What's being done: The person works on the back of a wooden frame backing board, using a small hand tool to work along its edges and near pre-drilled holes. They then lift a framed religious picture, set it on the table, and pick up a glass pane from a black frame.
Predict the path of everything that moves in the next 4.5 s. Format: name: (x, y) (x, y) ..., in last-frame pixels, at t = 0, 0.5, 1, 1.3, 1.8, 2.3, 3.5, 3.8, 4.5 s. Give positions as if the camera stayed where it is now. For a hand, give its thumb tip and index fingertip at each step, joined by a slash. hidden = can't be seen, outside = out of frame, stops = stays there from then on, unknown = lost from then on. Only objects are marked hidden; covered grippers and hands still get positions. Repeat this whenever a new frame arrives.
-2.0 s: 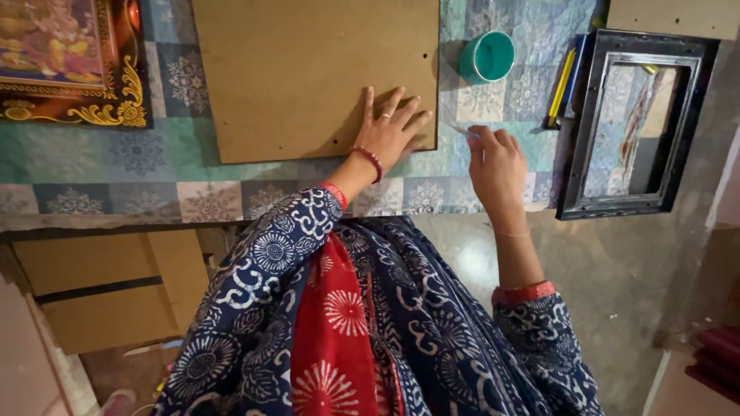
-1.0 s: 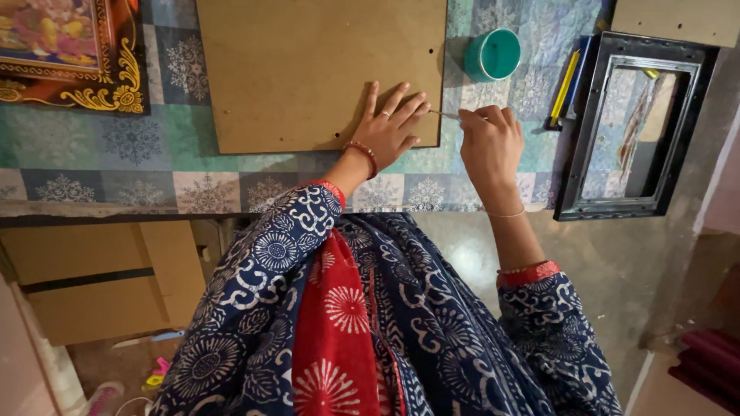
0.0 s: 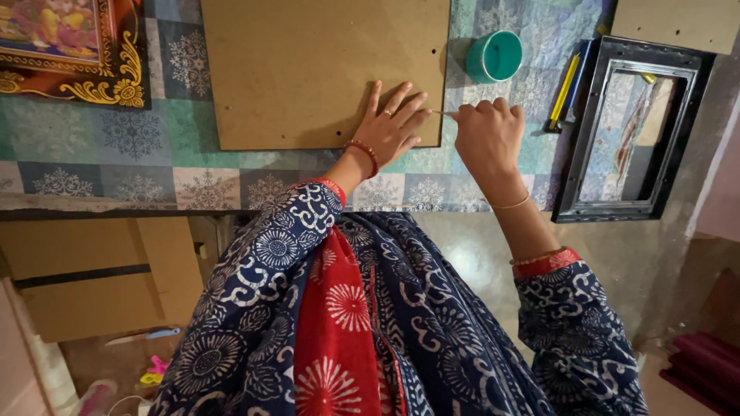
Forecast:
right hand: (457, 116)/(466, 123) (452, 114)/(467, 120) (459, 113)/(452, 110) (460, 113)/(451, 110) (452, 113)/(462, 114) (453, 113)/(469, 119) (456, 115)/(467, 111) (451, 114)/(470, 114) (454, 108)/(477, 115)

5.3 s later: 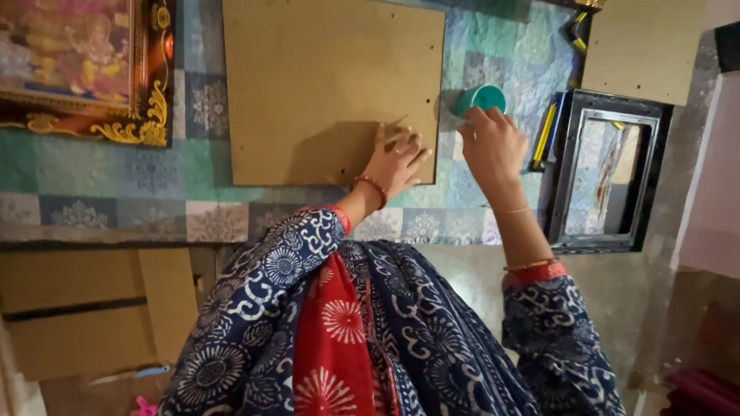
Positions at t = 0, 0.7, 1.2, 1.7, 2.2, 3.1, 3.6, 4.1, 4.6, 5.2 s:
small screwdriver: (465, 129) (462, 59) (459, 52) (474, 51) (462, 57) (456, 57) stops
left hand: (418, 179)/(429, 148) (428, 99)/(429, 58) (432, 97)/(433, 62) (430, 94)/(436, 64) (426, 94)/(432, 59) (427, 94)/(431, 62) (426, 95)/(430, 63) (427, 95)/(429, 62) stops
right hand: (464, 125)/(467, 121) (467, 65)/(461, 59) (468, 56)/(459, 53) (479, 58)/(474, 52) (468, 63)/(463, 58) (464, 60)/(456, 57) (462, 58)/(453, 57) (462, 63)/(455, 54) (451, 61)/(465, 56) (448, 56)/(467, 56)

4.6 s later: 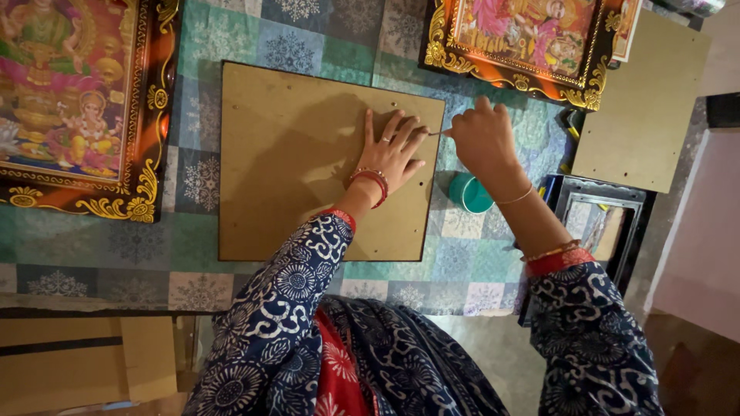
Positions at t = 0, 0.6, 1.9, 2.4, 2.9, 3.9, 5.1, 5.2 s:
small screwdriver: (450, 133) (449, 131) (430, 107) (422, 105) stops
left hand: (422, 163)/(426, 129) (423, 163)/(427, 127) (400, 139)/(399, 102) (398, 139)/(392, 99) stops
right hand: (448, 136)/(462, 133) (446, 132)/(464, 134) (431, 112)/(433, 105) (426, 110)/(426, 104) (425, 107)/(427, 102) (425, 113)/(423, 103) (427, 111)/(430, 108) (425, 112)/(430, 108)

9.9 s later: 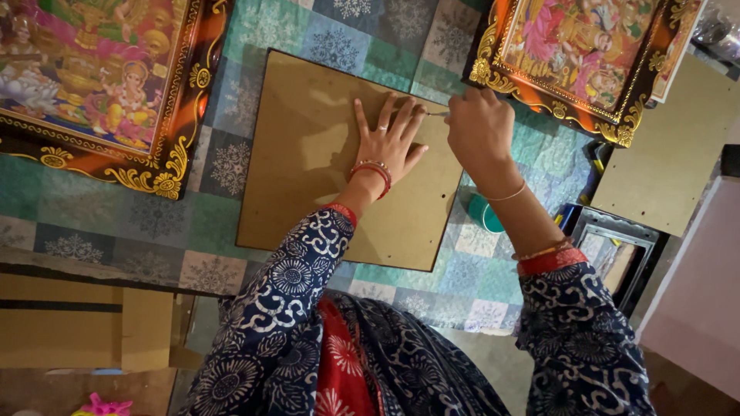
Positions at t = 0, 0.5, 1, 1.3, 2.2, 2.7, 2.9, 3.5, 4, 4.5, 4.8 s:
small screwdriver: (449, 114) (450, 116) (458, 148) (397, 120) (369, 86) (368, 94) (370, 96) (367, 91) (367, 91) (364, 83) (365, 82)
left hand: (425, 148)/(422, 106) (425, 146)/(422, 105) (425, 146)/(429, 105) (333, 149)/(319, 108) (355, 126)/(348, 80) (351, 121)/(341, 75) (350, 120)/(339, 75) (351, 119)/(344, 76) (351, 118)/(346, 77) (343, 111)/(341, 81) (341, 110)/(341, 82)
right hand: (450, 120)/(457, 116) (450, 113)/(468, 122) (457, 143)/(464, 147) (395, 121)/(404, 121) (371, 89)/(376, 84) (369, 95)/(374, 92) (370, 98)/(372, 92) (368, 96)/(368, 86) (370, 95)/(370, 86) (366, 85)/(369, 86) (367, 86)/(372, 76)

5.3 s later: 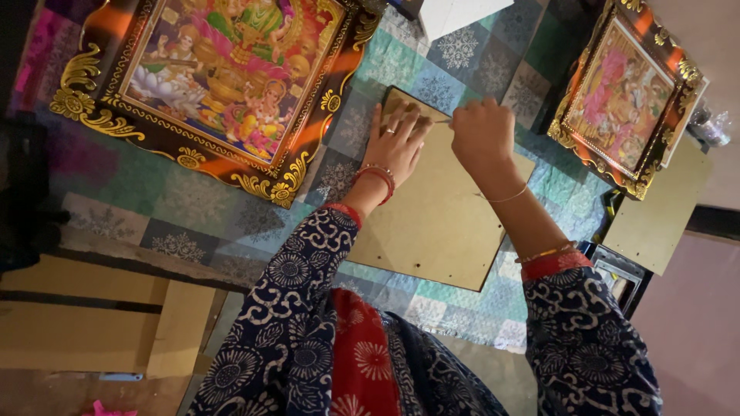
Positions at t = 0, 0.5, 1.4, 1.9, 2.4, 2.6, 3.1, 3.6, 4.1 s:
right hand: (454, 126)/(463, 127) (458, 128)/(455, 115) (459, 126)/(459, 121) stops

